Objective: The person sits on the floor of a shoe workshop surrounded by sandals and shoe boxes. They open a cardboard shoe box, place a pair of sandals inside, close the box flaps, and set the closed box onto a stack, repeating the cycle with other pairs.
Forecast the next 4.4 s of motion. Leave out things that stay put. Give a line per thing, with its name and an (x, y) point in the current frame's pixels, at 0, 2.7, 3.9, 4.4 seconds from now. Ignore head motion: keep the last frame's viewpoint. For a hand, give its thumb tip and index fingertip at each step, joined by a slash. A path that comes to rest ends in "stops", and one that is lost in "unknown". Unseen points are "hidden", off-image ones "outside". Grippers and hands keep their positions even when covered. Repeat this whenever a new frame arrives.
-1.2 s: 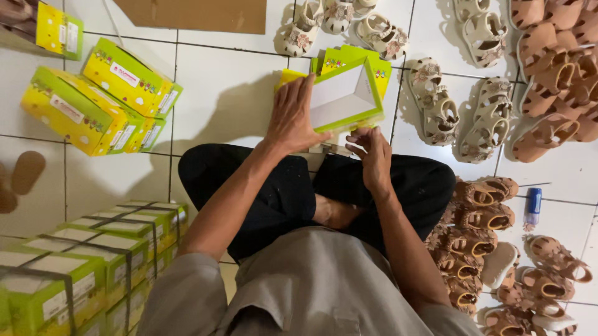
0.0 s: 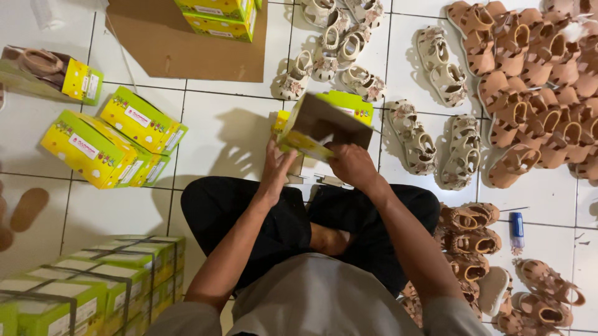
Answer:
green and yellow shoe box: (325, 126) (338, 100) (340, 128) (313, 131)
cream flower sandal: (370, 13) (370, 13) (426, 120) (466, 156)
cream flower sandal: (358, 3) (358, 3) (434, 158) (461, 197)
left hand: (297, 155)/(280, 132) (260, 100)/(246, 86) (310, 137)/(299, 127) (277, 136)/(284, 125)
right hand: (330, 161)/(330, 153) (432, 14)/outside (431, 150)/(441, 149) (464, 198)/(475, 193)

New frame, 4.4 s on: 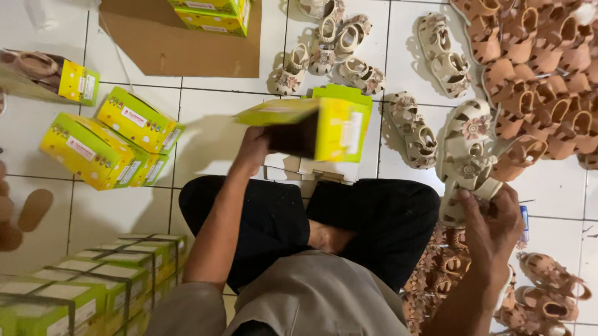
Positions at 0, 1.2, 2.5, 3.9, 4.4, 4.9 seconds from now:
green and yellow shoe box: (308, 128) (298, 115) (316, 130) stops
cream flower sandal: (467, 149) (450, 142) (372, 153) (310, 178) (320, 193) (296, 189)
cream flower sandal: (462, 191) (448, 184) (395, 186) (350, 176) stops
left hand: (274, 132)/(281, 121) (310, 132)/(309, 128) (294, 144)/(284, 132) (289, 161)/(323, 156) (297, 181)/(325, 174) (288, 183)/(303, 169)
right hand: (465, 194)/(476, 188) (460, 184)/(474, 176) (394, 186)/(408, 187) (365, 202)/(380, 176) (340, 202)/(364, 182) (349, 193)/(367, 174)

